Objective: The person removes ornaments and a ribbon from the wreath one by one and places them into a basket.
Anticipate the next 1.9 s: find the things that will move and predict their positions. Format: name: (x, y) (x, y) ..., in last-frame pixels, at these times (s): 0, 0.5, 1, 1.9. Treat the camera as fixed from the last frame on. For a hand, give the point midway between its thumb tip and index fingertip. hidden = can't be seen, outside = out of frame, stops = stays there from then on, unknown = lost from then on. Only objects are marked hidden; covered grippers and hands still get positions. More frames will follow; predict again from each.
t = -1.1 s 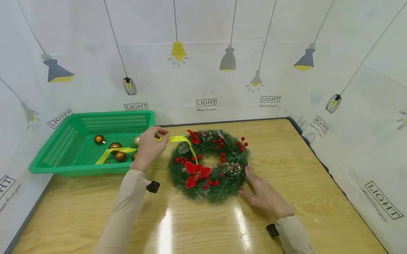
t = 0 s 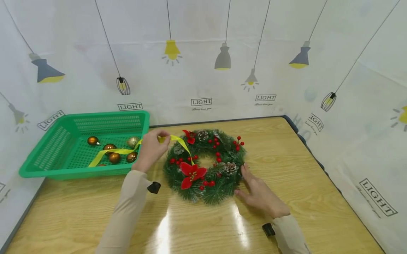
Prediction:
yellow ribbon: (169, 138) (156, 136) (137, 130) (101, 137)
left hand: (172, 136) (157, 133) (139, 130) (97, 136)

